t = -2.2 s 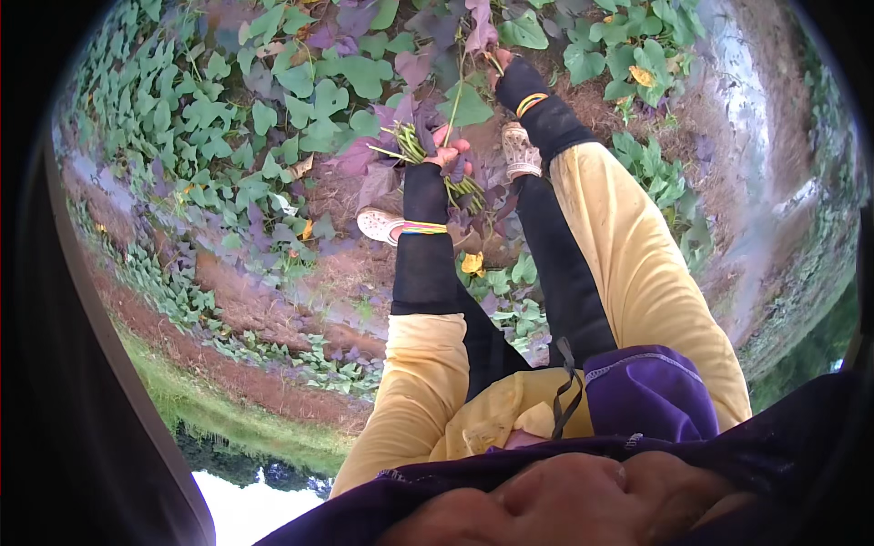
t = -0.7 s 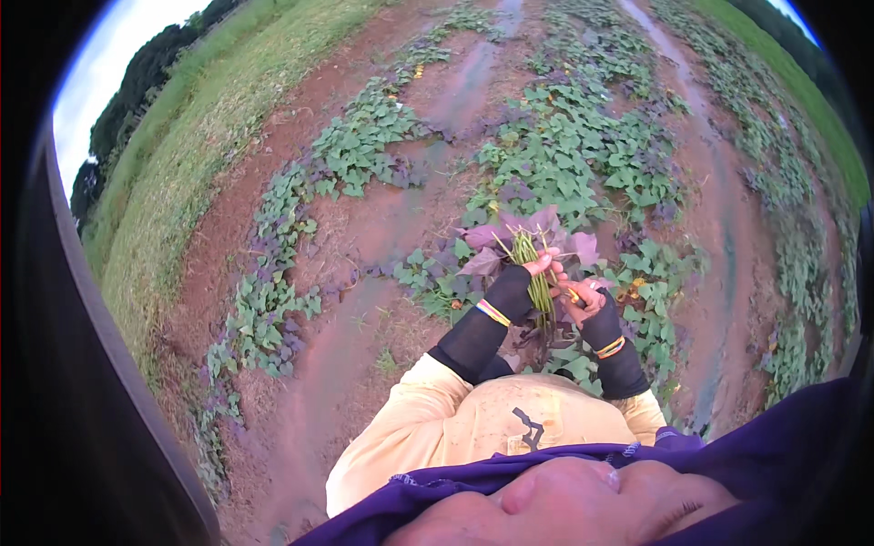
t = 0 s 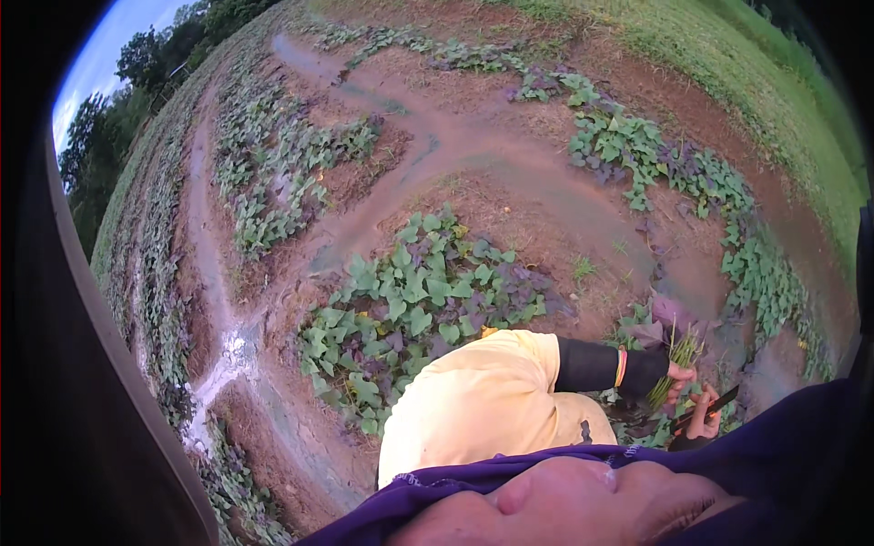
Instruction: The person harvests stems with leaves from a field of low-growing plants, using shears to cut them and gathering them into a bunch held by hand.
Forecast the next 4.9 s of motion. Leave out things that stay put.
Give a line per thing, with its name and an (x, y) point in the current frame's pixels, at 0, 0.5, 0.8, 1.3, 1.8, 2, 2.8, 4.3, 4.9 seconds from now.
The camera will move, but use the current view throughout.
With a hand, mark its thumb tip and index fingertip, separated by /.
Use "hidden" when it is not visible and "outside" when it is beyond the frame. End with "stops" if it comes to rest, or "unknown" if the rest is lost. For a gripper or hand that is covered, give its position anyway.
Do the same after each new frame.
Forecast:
bunch of cut stems with purple leaves: (677, 352) (673, 329) (497, 261) (495, 295) (570, 296) (554, 321) (562, 329) (603, 428) (605, 435)
black and orange shears: (710, 407) (697, 432) (610, 517) (576, 512) (595, 400) (586, 390) (591, 375) (603, 478) (586, 501)
left hand: (686, 369)/(691, 375) (686, 358)/(670, 364) (554, 282)/(540, 289) (532, 309)/(516, 323) (571, 313)/(559, 308) (551, 333)/(545, 330) (555, 347)/(553, 344) (612, 436)/(604, 438) (602, 445)/(594, 449)
right hand: (706, 396)/(704, 392) (694, 413)/(701, 409) (624, 511)/(626, 511) (577, 504)/(575, 505) (590, 398)/(592, 400) (582, 391)/(589, 388) (590, 377)/(589, 375) (595, 476)/(602, 471) (587, 495)/(585, 491)

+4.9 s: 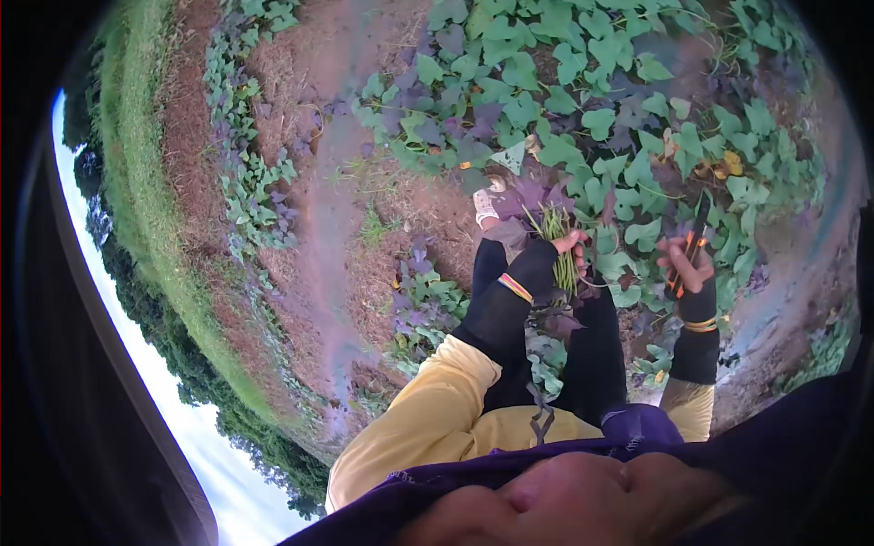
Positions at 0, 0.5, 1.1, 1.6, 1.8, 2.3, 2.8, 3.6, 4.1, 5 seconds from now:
bunch of cut stems with purple leaves: (552, 229) (585, 260) (523, 206) (527, 195) (522, 203) (546, 210) (482, 200) (440, 185) (439, 203) (438, 196)
black and orange shears: (691, 243) (645, 229) (605, 219) (603, 157) (600, 163) (589, 179) (574, 173) (371, 162) (403, 201) (393, 181)
left hand: (571, 234)/(582, 241) (587, 255)/(592, 275) (547, 209)/(548, 225) (546, 220)/(548, 200) (540, 226)/(544, 205) (564, 222)/(569, 224) (496, 183)/(505, 198) (445, 166)/(457, 166) (454, 164)/(465, 164) (444, 167)/(453, 167)
right hand: (677, 247)/(672, 242) (600, 238)/(592, 233) (596, 231)/(601, 236) (597, 164)/(602, 156) (579, 140)/(577, 129) (578, 189)/(582, 183) (563, 187)/(572, 183) (384, 158)/(372, 155) (401, 196)/(394, 202) (400, 172)/(374, 170)

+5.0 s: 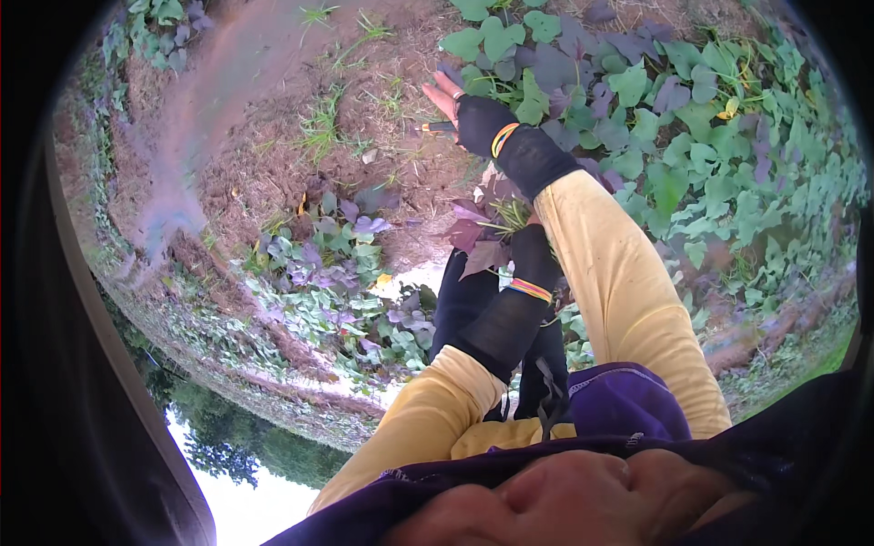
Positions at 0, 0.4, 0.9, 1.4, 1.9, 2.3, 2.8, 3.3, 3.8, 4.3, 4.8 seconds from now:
bunch of cut stems with purple leaves: (500, 224) (485, 228) (538, 204) (568, 227) (574, 240) (579, 259) (611, 279) (621, 274) (601, 250) (599, 291) (618, 337)
black and orange shears: (437, 128) (435, 146) (593, 247) (630, 155) (601, 159) (670, 165) (688, 288) (644, 316) (695, 381) (611, 306) (632, 272)
left hand: (538, 202)/(550, 220) (543, 206)/(555, 222) (560, 188)/(583, 204) (595, 254)/(600, 237) (601, 268)/(598, 264) (606, 288)/(598, 278) (630, 303)/(624, 295) (632, 300)/(626, 294) (612, 268)/(607, 259) (609, 301)/(609, 301) (630, 333)/(632, 342)
right hand: (455, 123)/(424, 86) (448, 137)/(433, 125) (580, 273)/(579, 257) (647, 165)/(648, 152) (614, 159)/(613, 148) (657, 183)/(663, 182) (672, 288)/(675, 282) (629, 322)/(630, 317) (688, 371)/(688, 374) (603, 311)/(603, 305) (621, 280)/(613, 279)

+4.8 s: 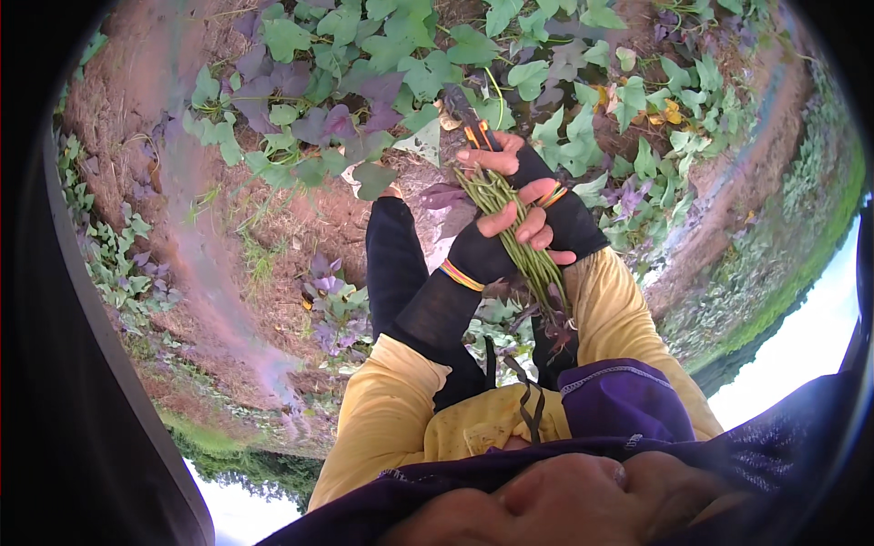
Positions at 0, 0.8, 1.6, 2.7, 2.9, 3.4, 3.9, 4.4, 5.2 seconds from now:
bunch of cut stems with purple leaves: (503, 218) (481, 184) (484, 214) (676, 199) (678, 195) (694, 134) outside outside (372, 26)
black and orange shears: (474, 130) (521, 215) (602, 183) (678, 231) (681, 231) (754, 151) outside (202, 7) outside
left hand: (519, 198)/(539, 204) (503, 176)/(509, 184) (516, 243)/(515, 215) (689, 204)/(682, 185) (695, 209)/(691, 193) (717, 153)/(713, 150) outside outside outside
right hand: (463, 153)/(467, 157) (511, 244)/(510, 239) (602, 192)/(601, 197) (675, 237)/(676, 223) (676, 243)/(676, 230) (741, 152)/(731, 143) outside outside outside

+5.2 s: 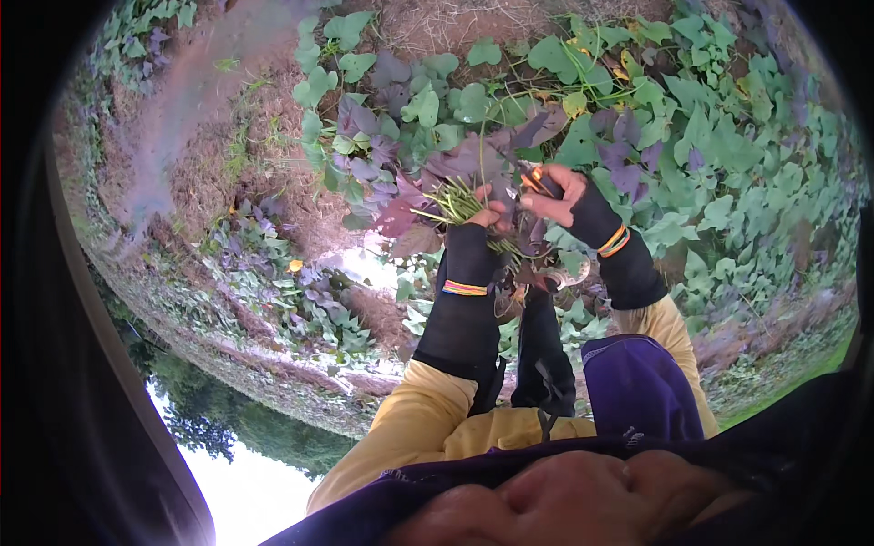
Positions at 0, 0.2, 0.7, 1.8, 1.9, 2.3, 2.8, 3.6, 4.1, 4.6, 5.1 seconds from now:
bunch of cut stems with purple leaves: (462, 209) (469, 227) (533, 255) (577, 293) (569, 299) (623, 378) (610, 323) (597, 328) (600, 326) (597, 339) (618, 337)
black and orange shears: (530, 179) (530, 117) (598, 211) (581, 325) (579, 329) (616, 332) (580, 295) (586, 370) (558, 357) (594, 355) (597, 356)
left hand: (493, 216)/(487, 189) (497, 238)/(492, 210) (557, 285)/(563, 263) (585, 299)/(584, 294) (580, 303)/(579, 300) (629, 375)/(622, 376) (614, 324)/(607, 325) (583, 348)/(578, 339) (583, 346)/(583, 339) (585, 359)/(583, 350) (621, 344)/(614, 338)
right hand: (528, 194)/(532, 185) (536, 137)/(539, 125) (589, 220)/(588, 217) (574, 331)/(581, 320) (579, 334)/(584, 322) (615, 334)/(608, 327) (574, 301)/(576, 298) (588, 375)/(585, 364) (556, 359)/(555, 358) (601, 354)/(596, 344) (596, 358)/(599, 351)

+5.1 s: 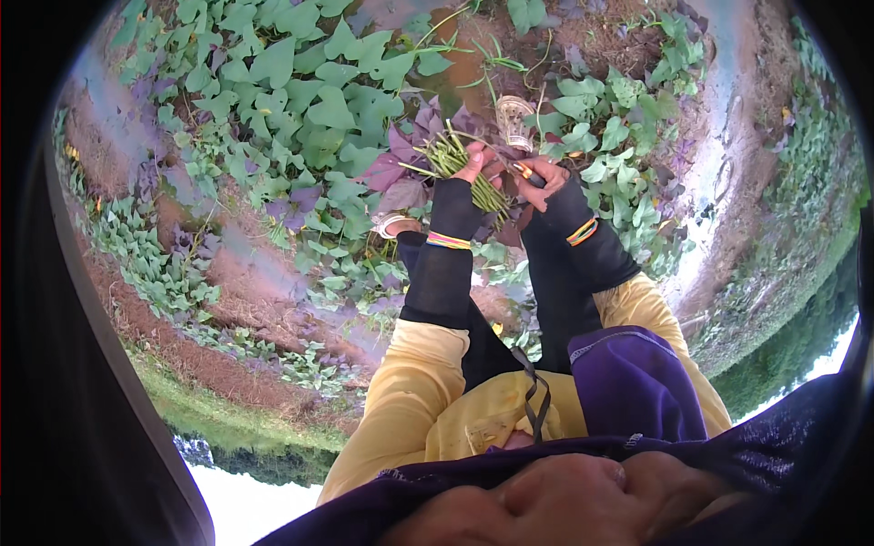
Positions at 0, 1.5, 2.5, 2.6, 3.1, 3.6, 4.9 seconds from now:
bunch of cut stems with purple leaves: (453, 167) (469, 154) (442, 82) (431, 80) (491, 40) (407, 31) outside
black and orange shears: (523, 171) (474, 95) (514, 81) (510, 86) (516, 99) outside outside
left hand: (469, 155)/(481, 150) (450, 130)/(462, 149) (463, 59)/(472, 78) (459, 57)/(469, 75) (518, 59)/(507, 64) (438, 54)/(442, 54) outside
right hand: (518, 179)/(515, 165) (467, 114)/(470, 105) (511, 96)/(523, 76) (513, 99)/(522, 84) (504, 96)/(509, 92) outside outside

